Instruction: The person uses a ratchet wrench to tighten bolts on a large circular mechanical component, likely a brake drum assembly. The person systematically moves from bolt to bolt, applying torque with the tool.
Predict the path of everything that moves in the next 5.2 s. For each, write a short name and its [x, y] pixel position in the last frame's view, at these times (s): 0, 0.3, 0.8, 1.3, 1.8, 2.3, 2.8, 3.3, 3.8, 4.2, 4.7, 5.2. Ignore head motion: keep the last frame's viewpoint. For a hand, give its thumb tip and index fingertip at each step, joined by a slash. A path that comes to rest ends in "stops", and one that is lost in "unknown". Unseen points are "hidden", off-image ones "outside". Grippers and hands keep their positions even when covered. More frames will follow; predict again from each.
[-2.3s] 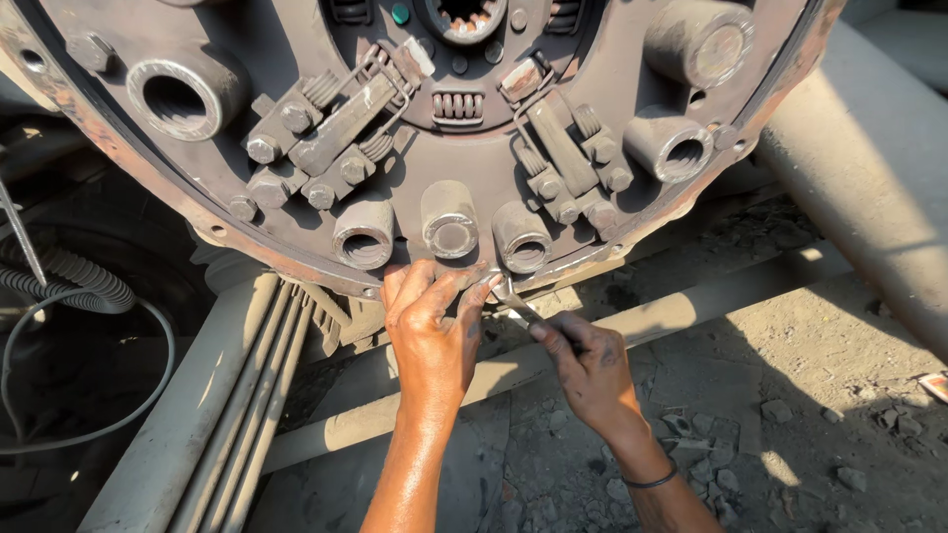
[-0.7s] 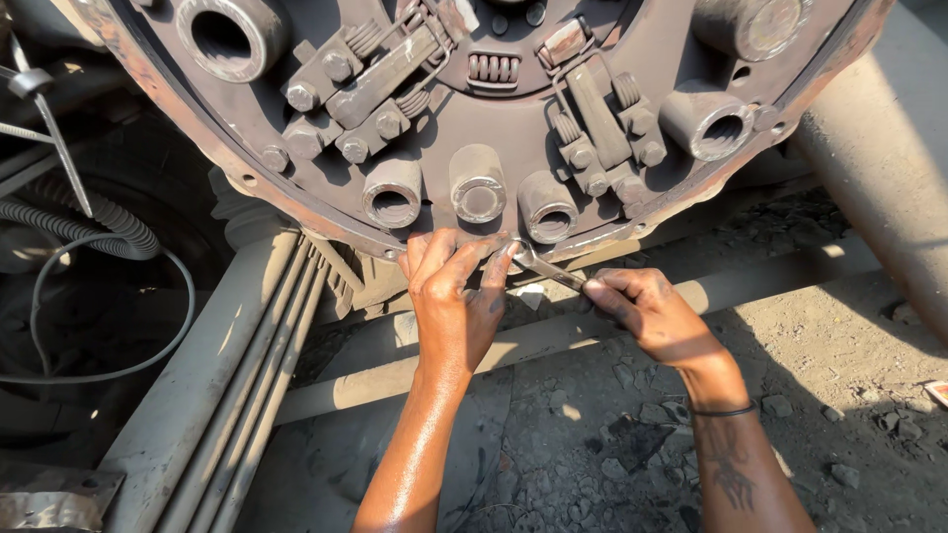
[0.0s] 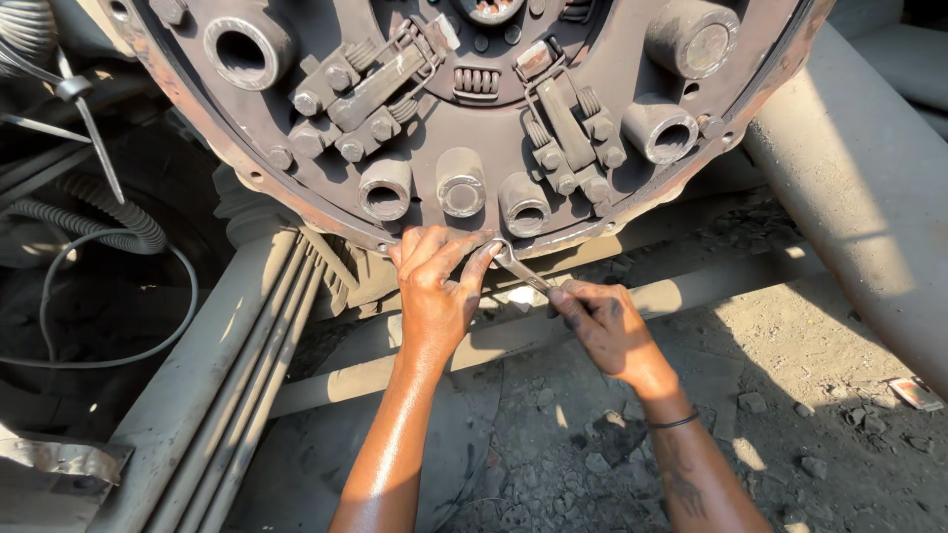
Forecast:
steel ring spanner: [545, 287] [546, 282] [592, 290] [620, 299] [375, 291] [411, 324] [454, 292] [468, 278] [464, 278] [451, 274] [440, 277] [428, 283]
large round clutch pressure plate assembly: [474, 77] [474, 77] [511, 92] [540, 121] [435, 127] [511, 52] stops
left hand: [497, 251]/[488, 235] [498, 244]/[491, 230] [443, 351]/[412, 313] [427, 391]/[393, 358] [417, 381]/[388, 339] [399, 309]/[378, 287] [382, 205]/[334, 182] [380, 205]/[338, 200] [381, 212]/[338, 205] [385, 196]/[342, 183] [390, 185]/[346, 172] [395, 190]/[357, 175]
right hand: [546, 287]/[560, 305] [556, 289]/[572, 307] [617, 354]/[644, 348] [609, 345]/[616, 374] [364, 338]/[358, 369] [411, 346]/[418, 387] [461, 311]/[504, 347] [479, 292]/[508, 317] [728, 236]/[696, 244] [474, 350]/[497, 339] [443, 352]/[455, 337] [407, 350]/[429, 339]

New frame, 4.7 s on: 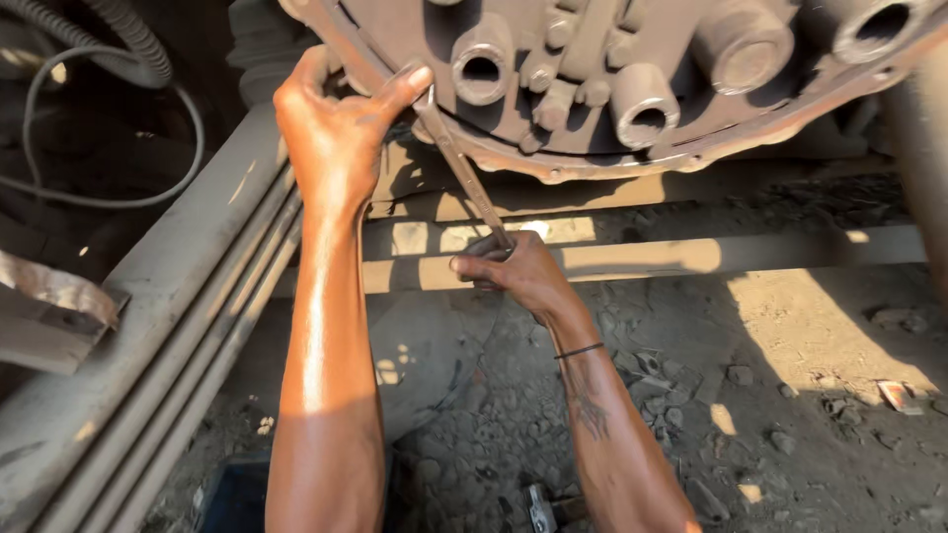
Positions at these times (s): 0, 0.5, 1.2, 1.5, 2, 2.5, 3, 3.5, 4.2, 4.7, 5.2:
steel ring spanner: [468, 181] [456, 183] [461, 179] [433, 169] [504, 235] [570, 218] [485, 243] [624, 206] [629, 206] [637, 202] [516, 231]
left hand: [445, 48]/[394, 21] [450, 55]/[406, 29] [457, 36]/[417, 11] [466, 48]/[425, 23] [506, 126]/[340, 8] [527, 140]/[335, 66] [525, 141]/[326, 57] [509, 147]/[329, 70] [511, 153]/[333, 68] [515, 147]/[336, 72] [520, 148]/[336, 71]
right hand: [458, 260]/[470, 248] [423, 249]/[444, 244] [558, 209]/[559, 179] [368, 223]/[390, 205] [512, 259]/[506, 264] [591, 241]/[590, 228] [480, 205]/[458, 213] [590, 187]/[612, 197] [586, 196]/[612, 196] [596, 192]/[630, 195] [517, 196]/[497, 231]

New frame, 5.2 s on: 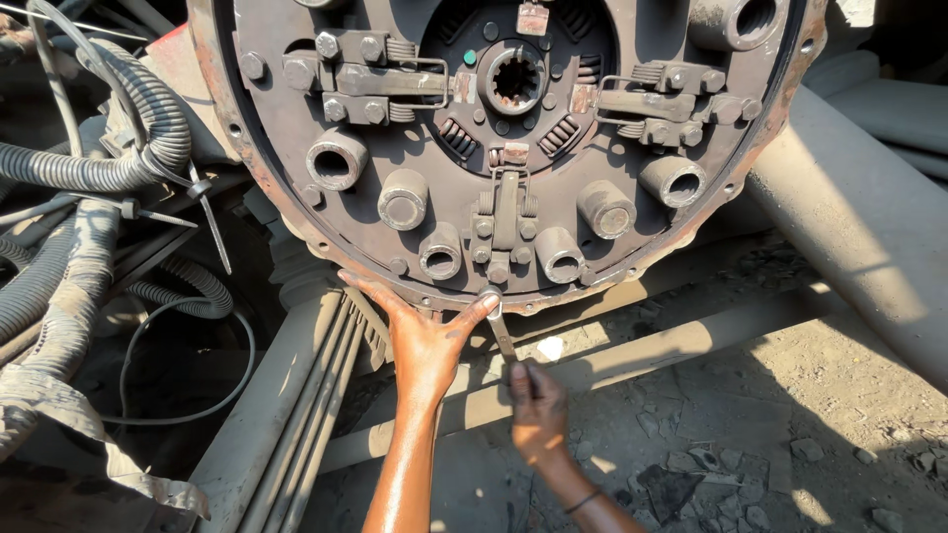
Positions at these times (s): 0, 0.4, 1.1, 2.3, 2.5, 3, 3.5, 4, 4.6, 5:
steel ring spanner: [512, 363] [600, 307] [585, 327] [576, 335] [586, 335] [536, 351] [574, 334] [487, 369] [603, 303] [497, 359]
right hand: [504, 334]/[497, 366] [573, 309]/[601, 301] [563, 327]/[577, 322] [572, 340]/[568, 336] [578, 334]/[570, 329] [539, 327]/[537, 338] [550, 327]/[565, 338] [499, 324]/[487, 341] [578, 306]/[610, 303] [495, 333]/[481, 368]

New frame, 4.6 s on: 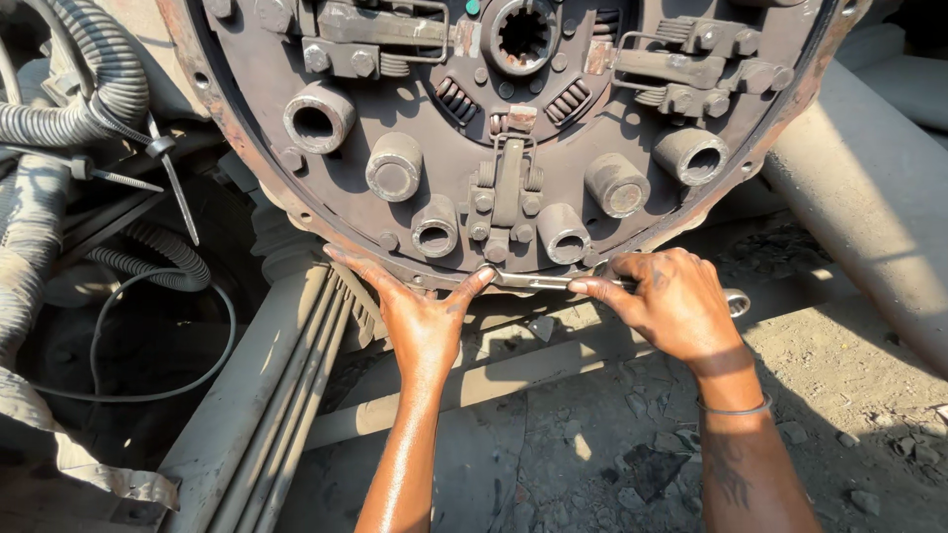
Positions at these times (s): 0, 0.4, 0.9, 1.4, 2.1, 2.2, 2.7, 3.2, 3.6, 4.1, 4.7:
steel ring spanner: [607, 287] [495, 344] [608, 281] [614, 291] [549, 326] [552, 331] [526, 343] [527, 328] [520, 335] [531, 341] [518, 345]
left hand: [488, 274]/[330, 253] [491, 278]/[327, 253] [488, 277]/[339, 254] [485, 278]/[327, 263] [486, 266]/[323, 250] [487, 267]/[322, 250] [490, 271]/[321, 253] [487, 261]/[312, 243] [483, 266]/[313, 250] [480, 275]/[316, 253] [505, 257]/[327, 244]
right hand: [582, 290]/[614, 286] [495, 317]/[478, 352] [580, 287]/[613, 276] [580, 291]/[621, 294] [547, 344]/[566, 363] [553, 356]/[566, 356] [503, 388]/[518, 375] [519, 330]/[529, 349] [510, 330]/[529, 361] [682, 292]/[624, 300] [682, 276]/[639, 281]

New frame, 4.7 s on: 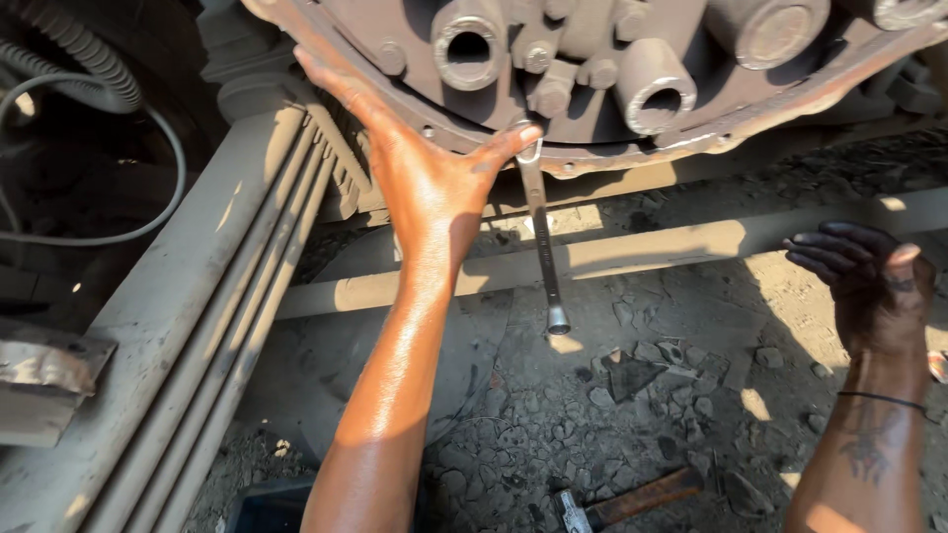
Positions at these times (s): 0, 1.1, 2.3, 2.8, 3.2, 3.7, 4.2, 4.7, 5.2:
steel ring spanner: [542, 237] [506, 236] [558, 223] [545, 230] [530, 220] [596, 254] [648, 188] [632, 191] [662, 182]
left hand: [544, 122]/[305, 61] [531, 116]/[299, 53] [501, 152]/[324, 81] [539, 107]/[277, 33] [547, 99]/[285, 11] [588, 170]/[409, 41] [426, 131]/[323, 61] [351, 104]/[253, 59] [354, 100]/[265, 56]
right hand: [788, 176]/[706, 178] [464, 231]/[457, 243] [681, 231]/[653, 203] [763, 197]/[702, 144] [481, 254]/[486, 242] [592, 252]/[582, 254] [626, 119]/[666, 83] [624, 126]/[665, 125] [617, 145]/[659, 122]

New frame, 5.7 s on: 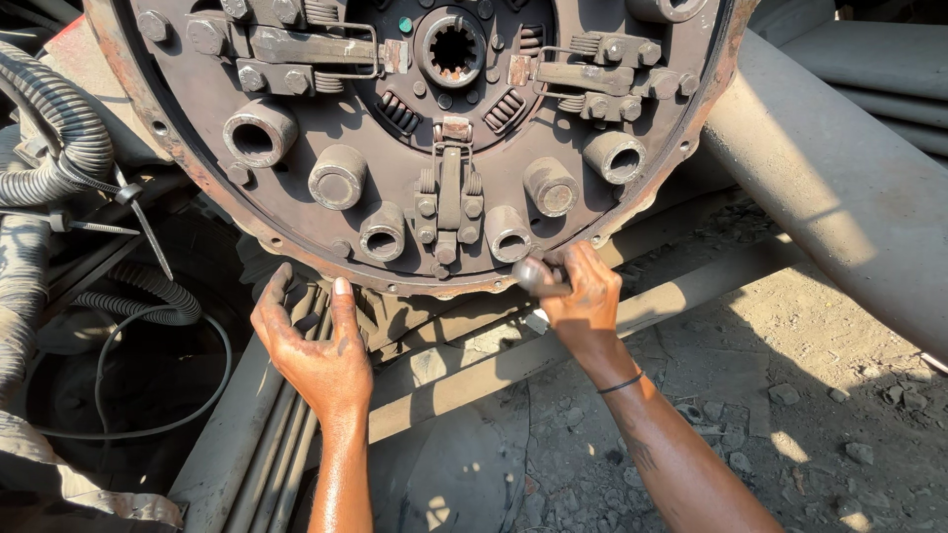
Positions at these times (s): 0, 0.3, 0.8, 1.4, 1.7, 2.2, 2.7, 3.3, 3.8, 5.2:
steel ring spanner: [557, 287] [557, 299] [553, 263] [554, 262] [549, 276] [550, 298] [549, 284] [552, 301] [545, 289] [540, 282]
left hand: [343, 282]/[287, 271] [345, 281]/[291, 271] [345, 282]/[292, 270] [343, 279]/[291, 267] [341, 279]/[288, 268] [356, 278]/[308, 266] [374, 279]/[326, 264] stops

